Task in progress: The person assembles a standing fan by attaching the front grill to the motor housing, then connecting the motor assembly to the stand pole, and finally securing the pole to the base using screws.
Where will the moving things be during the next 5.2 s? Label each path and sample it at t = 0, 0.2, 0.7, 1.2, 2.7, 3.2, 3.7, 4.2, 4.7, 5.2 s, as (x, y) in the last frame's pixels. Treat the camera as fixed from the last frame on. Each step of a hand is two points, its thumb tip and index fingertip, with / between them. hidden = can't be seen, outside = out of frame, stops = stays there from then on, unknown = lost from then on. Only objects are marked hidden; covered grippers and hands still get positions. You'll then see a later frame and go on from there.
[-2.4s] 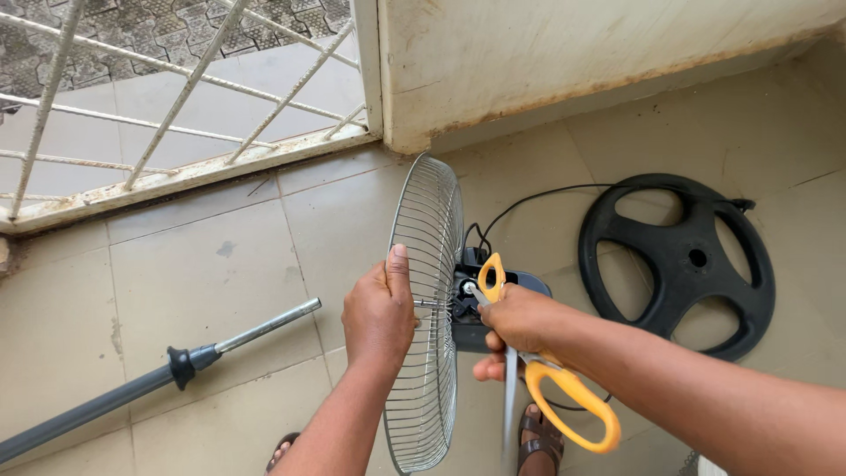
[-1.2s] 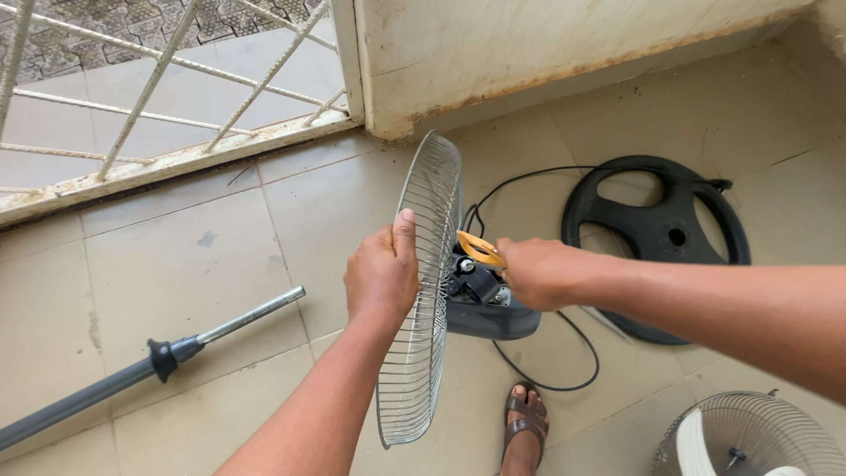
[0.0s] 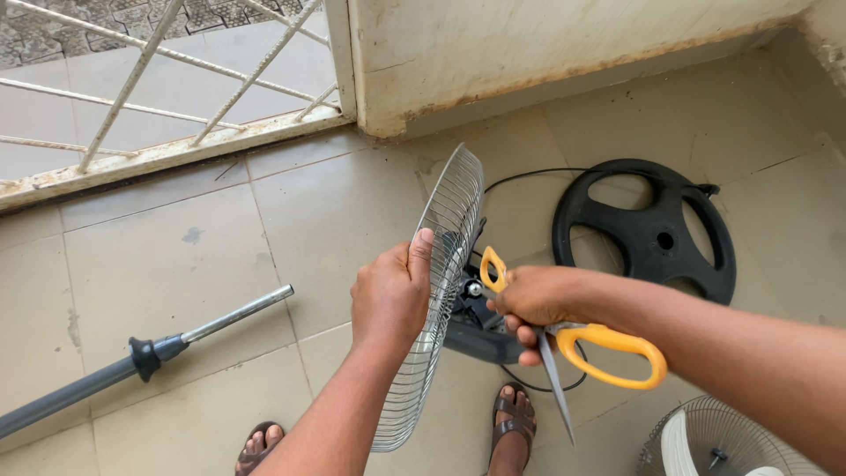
fan motor head with wire grille: (447, 294) (450, 295) (450, 306) (445, 298) (385, 300) (391, 298) (437, 278) (496, 297) (490, 272) (430, 230)
yellow-handled scissors: (542, 331) (538, 331) (554, 340) (571, 329) (422, 346) (466, 364) (576, 411) (624, 425) (595, 417) (520, 265)
left hand: (429, 229)/(422, 272) (430, 227)/(422, 270) (437, 244)/(425, 294) (419, 230)/(408, 283) (267, 274)/(299, 321) (294, 262)/(316, 297) (399, 274)/(432, 289) (526, 312)/(541, 322) (531, 268)/(546, 280) (395, 167)/(414, 172)
right hand: (495, 303)/(502, 312) (494, 304)/(497, 315) (495, 312)/(514, 328) (516, 303)/(514, 299) (439, 279)/(407, 313) (465, 300)/(467, 307) (534, 335)/(545, 345) (605, 366)/(613, 385) (606, 359)/(597, 368) (539, 209)/(538, 215)

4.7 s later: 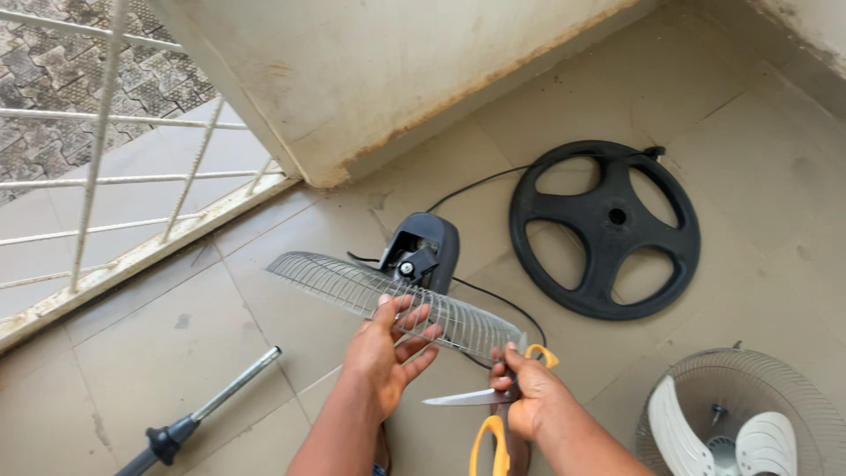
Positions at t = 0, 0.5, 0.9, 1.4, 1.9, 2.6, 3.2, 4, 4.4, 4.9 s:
fan motor head with wire grille: (403, 294) (347, 275) (299, 225) (305, 214) (309, 235) (276, 231) stops
yellow-handled scissors: (506, 397) (408, 289) (348, 222) (345, 182) (336, 200) (346, 225) (305, 220) (456, 289) (373, 332) outside
left hand: (385, 300)/(409, 303) (279, 242)/(297, 241) (213, 194)/(230, 191) (235, 161)/(248, 158) (237, 161)/(255, 161) (286, 193)/(295, 197) (265, 188)/(280, 188) (241, 279)/(265, 273) (222, 402)/(249, 388) outside
right hand: (510, 345)/(504, 353) (414, 238)/(415, 242) (346, 171)/(340, 176) (343, 140)/(340, 146) (327, 159)/(328, 162) (338, 200)/(335, 209) (281, 189)/(279, 213) (430, 258)/(429, 267) (336, 304)/(340, 311) outside

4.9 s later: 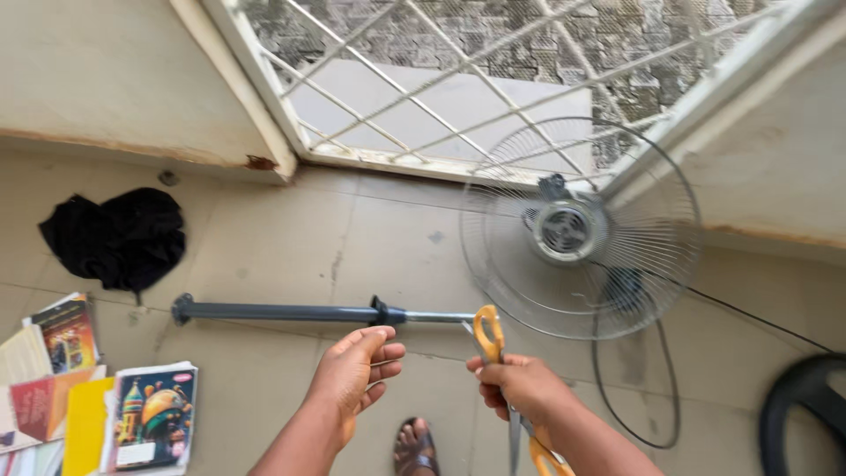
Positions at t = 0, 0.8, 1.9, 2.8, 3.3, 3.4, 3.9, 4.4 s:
yellow-handled scissors: (513, 403) (425, 324) (502, 309) (569, 333) outside outside outside outside
dark grey fan stand pole with metal tip: (324, 313) (339, 317) (331, 353) (443, 330) (592, 421) outside outside outside
left hand: (374, 329)/(388, 330) (388, 323)/(394, 328) (349, 354)/(356, 340) (420, 340)/(422, 328) (553, 456)/(545, 408) outside/(600, 451) outside outside
right hand: (480, 371)/(470, 371) (418, 333)/(420, 309) (470, 324)/(451, 281) (597, 262)/(594, 278) (797, 434)/(736, 445) outside outside outside

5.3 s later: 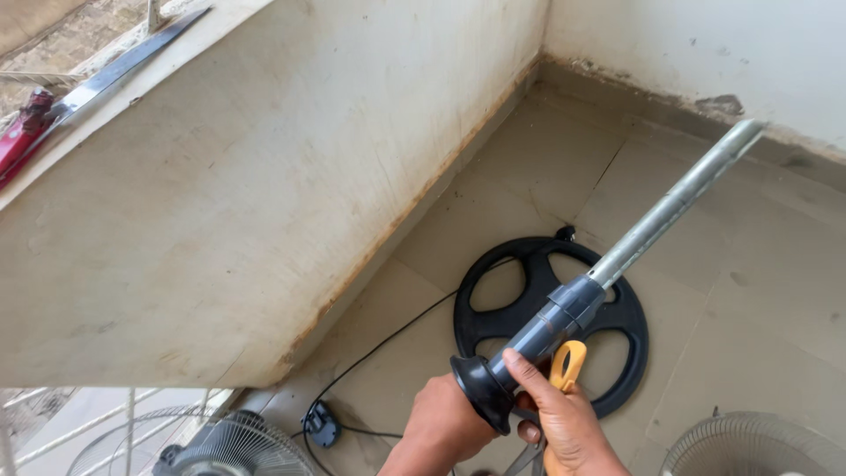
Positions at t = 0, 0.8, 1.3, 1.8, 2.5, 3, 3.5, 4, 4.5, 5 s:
yellow-handled scissors: (553, 416) (658, 392) (574, 376) (543, 373) (529, 371) (475, 354) (270, 332) (43, 292) (25, 307) outside
dark grey fan stand pole with metal tip: (482, 394) (583, 379) (527, 367) (514, 356) (470, 370) stops
bunch of small metal screws: hidden hidden hidden hidden hidden hidden outside outside outside (35, 381)
left hand: (497, 416)/(480, 399) (609, 399)/(587, 369) (511, 381)/(500, 366) (498, 366)/(495, 361) (492, 348)/(493, 345) (420, 330)/(423, 328) (161, 352)/(178, 342) (7, 367)/(13, 363) (2, 371)/(2, 374) (22, 378)/(16, 381)
right hand: (509, 356)/(515, 367) (657, 325)/(628, 354) (600, 328)/(585, 348) (572, 351)/(557, 361) (537, 338)/(534, 341) (476, 316)/(464, 332) (222, 315)/(220, 321) (3, 334)/(21, 291) (1, 339)/(15, 320) outside

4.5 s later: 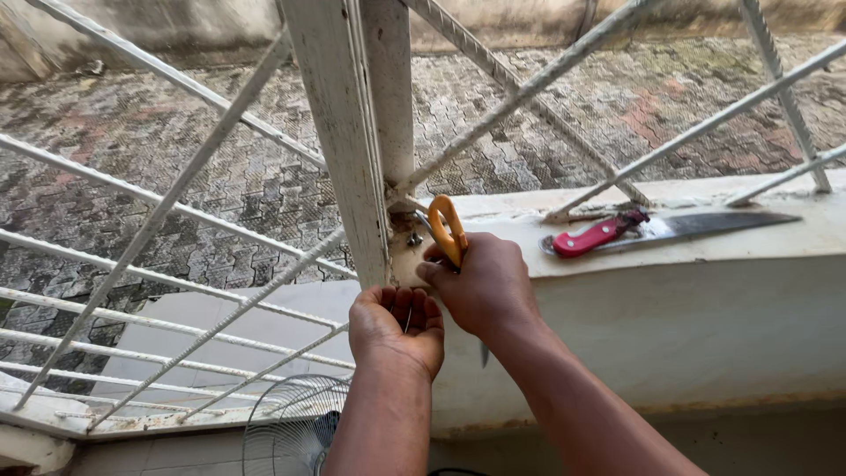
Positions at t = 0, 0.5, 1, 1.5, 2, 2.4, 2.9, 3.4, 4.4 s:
yellow-handled scissors: (456, 258) (429, 227) (463, 306) outside outside outside outside outside outside
bunch of small metal screws: (415, 242) (413, 326) (434, 335) outside hidden hidden hidden hidden outside
left hand: (386, 285)/(389, 290) (385, 300)/(393, 306) (412, 295)/(424, 296) (546, 461)/outside outside outside outside outside outside
right hand: (424, 269)/(435, 259) (422, 250)/(431, 218) (436, 322)/(439, 311) outside outside outside outside outside outside

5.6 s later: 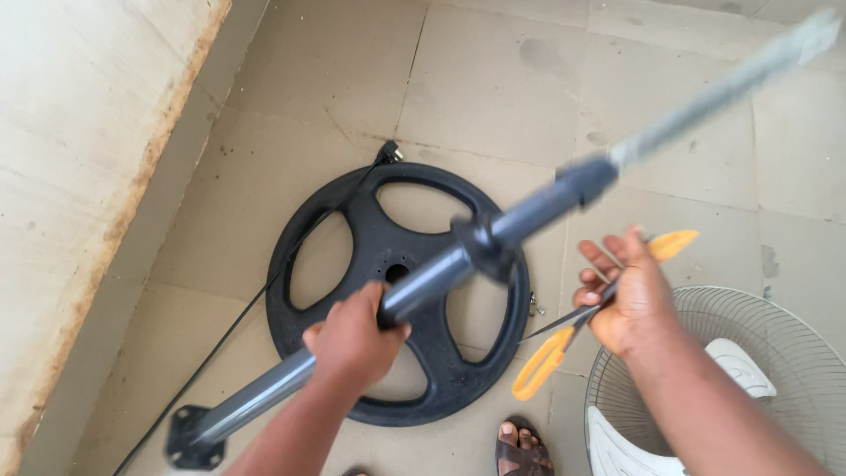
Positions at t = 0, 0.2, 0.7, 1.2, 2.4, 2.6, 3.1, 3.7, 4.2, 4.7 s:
yellow-handled scissors: (592, 309) (549, 316) (483, 341) (426, 272) (522, 370) (524, 368) (522, 363) (477, 324) (461, 318) (458, 312)
dark grey fan stand pole with metal tip: (430, 280) (436, 168) (380, 160) (396, 170) (353, 185) (352, 178) (351, 187) (362, 196) (367, 201) (374, 199)
left hand: (406, 333)/(391, 303) (421, 251)/(405, 204) (417, 171)/(405, 139) (403, 172)/(392, 144) (391, 232)/(380, 212) (390, 229)/(376, 215) (388, 233)/(374, 214) (397, 235)/(383, 211) (399, 236)/(389, 215) (398, 239)/(390, 219)
right hand: (624, 232)/(604, 243) (525, 246)/(528, 234) (440, 281)/(449, 259) (379, 226)/(391, 223) (515, 310)/(496, 314) (509, 307)/(493, 311) (508, 303)/(493, 307) (467, 295)/(459, 294) (456, 295)/(453, 291) (451, 296)/(449, 288)

